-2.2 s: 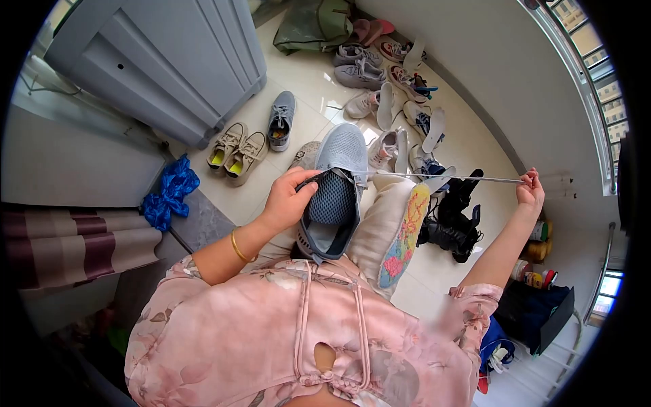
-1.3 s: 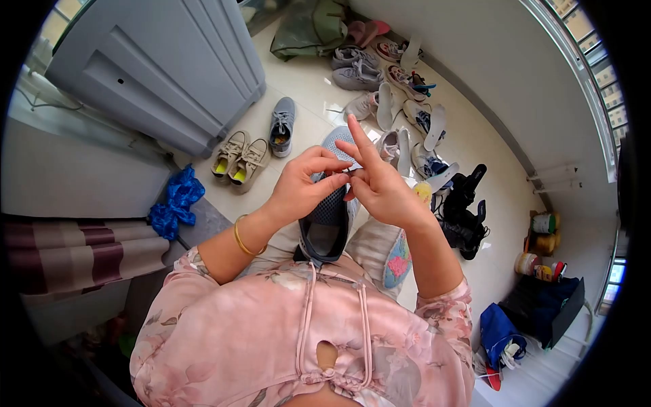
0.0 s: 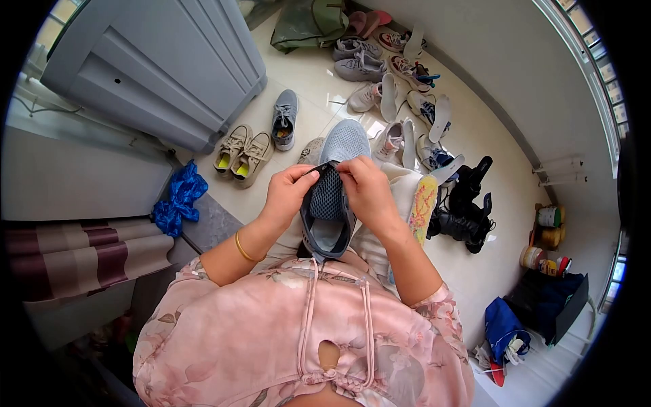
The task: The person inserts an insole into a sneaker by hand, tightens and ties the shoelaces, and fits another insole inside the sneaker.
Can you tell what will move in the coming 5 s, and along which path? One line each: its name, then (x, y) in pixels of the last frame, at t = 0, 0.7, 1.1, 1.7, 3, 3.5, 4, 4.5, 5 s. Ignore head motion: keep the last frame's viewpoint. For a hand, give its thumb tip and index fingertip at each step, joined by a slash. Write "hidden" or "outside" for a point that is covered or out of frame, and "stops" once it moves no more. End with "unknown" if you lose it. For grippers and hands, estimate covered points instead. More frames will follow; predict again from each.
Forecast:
gray shoelace: (335, 165) (327, 166) (308, 159) (246, 162) (361, 181) (412, 195) (440, 201) (366, 178) (424, 179)
left hand: (317, 175)/(322, 170) (318, 167)/(323, 165) (284, 139)/(286, 144) (136, 143)/(138, 142) (318, 190)/(318, 175) (309, 181)/(311, 173) stops
right hand: (344, 174)/(344, 168) (334, 175)/(338, 169) (334, 191)/(340, 148) (348, 189)/(367, 147) (369, 195)/(370, 188) (484, 220)/(485, 225) (540, 241)/(533, 238) (417, 193)/(392, 188) (520, 179)/(517, 174)

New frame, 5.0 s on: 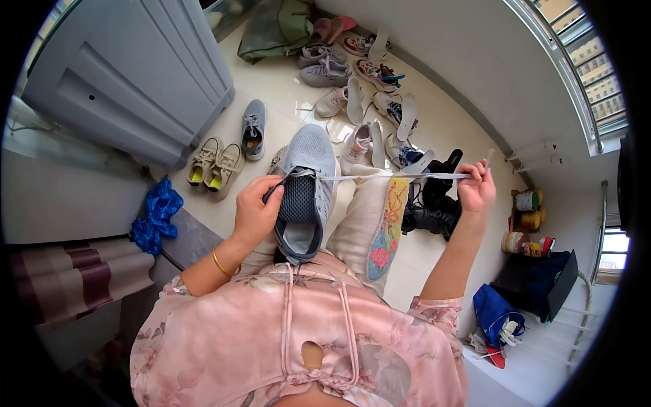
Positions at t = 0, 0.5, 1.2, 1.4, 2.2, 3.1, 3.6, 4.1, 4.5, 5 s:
gray shoelace: (392, 176) (392, 189) (294, 178) (294, 177) (292, 177) (204, 173) (292, 178) (297, 181) (295, 178) (277, 164)
left hand: (280, 188)/(281, 182) (283, 187)/(284, 179) (278, 185)/(285, 179) (279, 186)/(284, 180) (281, 183)/(288, 180) (87, 160)/(92, 158) (271, 180)/(278, 164) (288, 201)/(285, 194) (288, 162)/(277, 183) (249, 126)/(260, 120)
right hand: (488, 166)/(485, 161) (489, 163)/(485, 152) (294, 190)/(296, 185) (295, 193)/(295, 187) (293, 190)/(297, 185) (320, 212)/(329, 190) (329, 198)/(328, 191) stops

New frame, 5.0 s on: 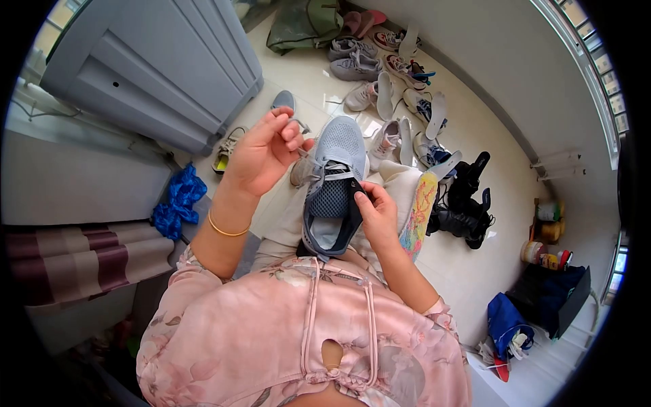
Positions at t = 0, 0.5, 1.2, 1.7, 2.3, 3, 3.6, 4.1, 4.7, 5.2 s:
gray shoelace: (308, 156) (245, 148) (347, 178) (345, 176) (345, 176) (365, 178) (426, 185) (413, 184) (323, 173) (323, 175)
left hand: (280, 115)/(292, 109) (67, 118)/(69, 80) (351, 192)/(350, 190) (346, 190)/(345, 187) (340, 189)/(338, 190) (338, 188)/(346, 157) (299, 198)/(296, 158) (313, 202)/(303, 169) (305, 193)/(308, 185) (306, 189)/(314, 183)
right hand: (356, 193)/(354, 183) (355, 194)/(354, 183) (358, 192)/(355, 183) (356, 193)/(353, 181) (356, 193)/(353, 180) (396, 164)/(392, 165) (529, 182)/(524, 187) (499, 156)/(495, 153) (324, 190)/(326, 186) (327, 196)/(328, 192)

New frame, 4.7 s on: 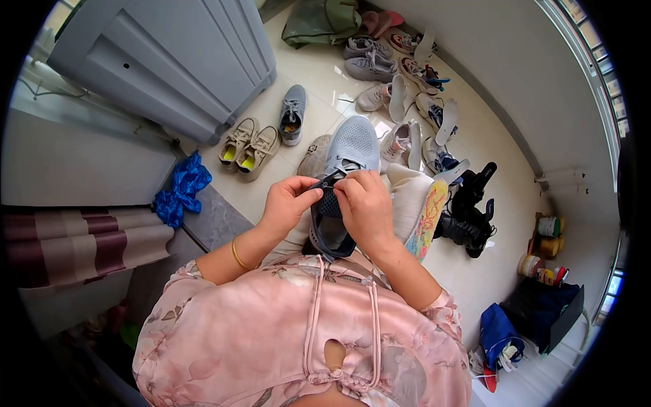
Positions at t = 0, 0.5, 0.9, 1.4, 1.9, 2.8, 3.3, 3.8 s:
gray shoelace: (340, 174) (338, 175) (318, 179) (261, 171) (334, 180) (260, 173) (355, 186) (348, 179)
left hand: (319, 192)/(322, 184) (320, 188)/(329, 183) (297, 168)/(300, 169) (174, 149)/(178, 148) (312, 178)/(319, 165) (162, 174)/(166, 186) (365, 223)/(378, 207) (362, 208)/(365, 200)
right hand: (339, 191)/(341, 187) (341, 197)/(343, 194) (351, 195)/(348, 166) (365, 201)/(379, 170) (364, 204)/(371, 194) (364, 202)/(365, 193) stops

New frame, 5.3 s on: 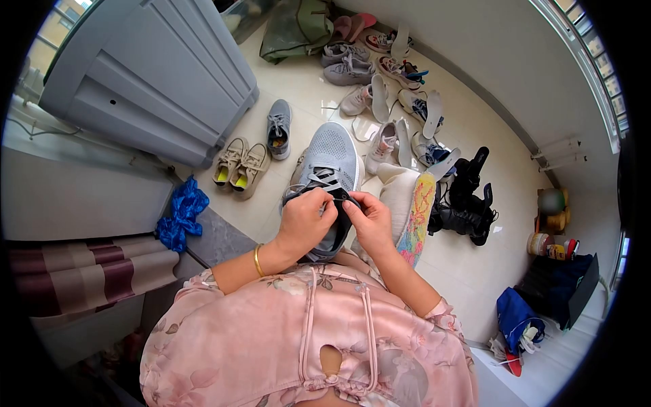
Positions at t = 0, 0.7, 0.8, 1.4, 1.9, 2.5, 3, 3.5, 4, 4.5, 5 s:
gray knit sneaker: (332, 190) (323, 190) (323, 190) (321, 188) (323, 188) (322, 191) (322, 192) (317, 191) (318, 192) stops
gray shoelace: (324, 184) (312, 185) (311, 184) (314, 181) (373, 183) (392, 183) (320, 184) (315, 182) (317, 182) (262, 199) (313, 193)
left hand: (331, 203)/(327, 200) (334, 204)/(332, 199) (334, 204)/(332, 201) (335, 199)/(334, 198) (337, 219)/(337, 189) (297, 210)/(292, 182) (298, 207)/(299, 202) (296, 206)/(300, 203) (296, 203)/(301, 202) (199, 194)/(205, 193) (283, 192)/(286, 176)
right hand: (344, 203)/(344, 195) (344, 202)/(345, 195) (344, 201)/(344, 195) (351, 195)/(347, 192) (420, 163)/(414, 162) (489, 152)/(485, 149) (336, 187)/(333, 177) (310, 207)/(310, 203) (311, 210)/(313, 203) (343, 211)/(349, 197) (343, 211)/(348, 203)

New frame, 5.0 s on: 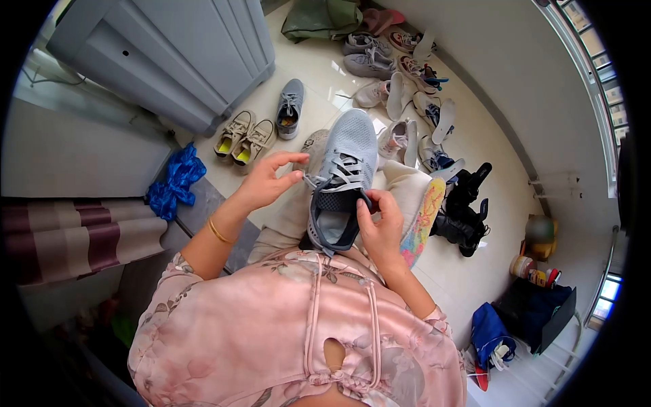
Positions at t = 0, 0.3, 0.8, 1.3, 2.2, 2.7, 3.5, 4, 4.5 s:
gray shoelace: (332, 180) (338, 180) (311, 173) (277, 184) (346, 179) (341, 178) (345, 173) (422, 196) (347, 175)
left hand: (301, 174)/(306, 158) (321, 190)/(324, 184) (289, 170)/(286, 168) (178, 196)/(198, 207) (361, 210)/(367, 195) (352, 205)/(350, 201) (358, 203)/(358, 195) (320, 206)/(329, 162) (324, 203)/(325, 161)
right hand: (360, 202)/(367, 196) (364, 201)/(367, 195) (364, 202)/(367, 196) (362, 204)/(361, 198) (365, 202)/(362, 194) (364, 202)/(360, 194) (374, 193)/(368, 190) (527, 202)/(526, 189) (350, 216)/(358, 212)

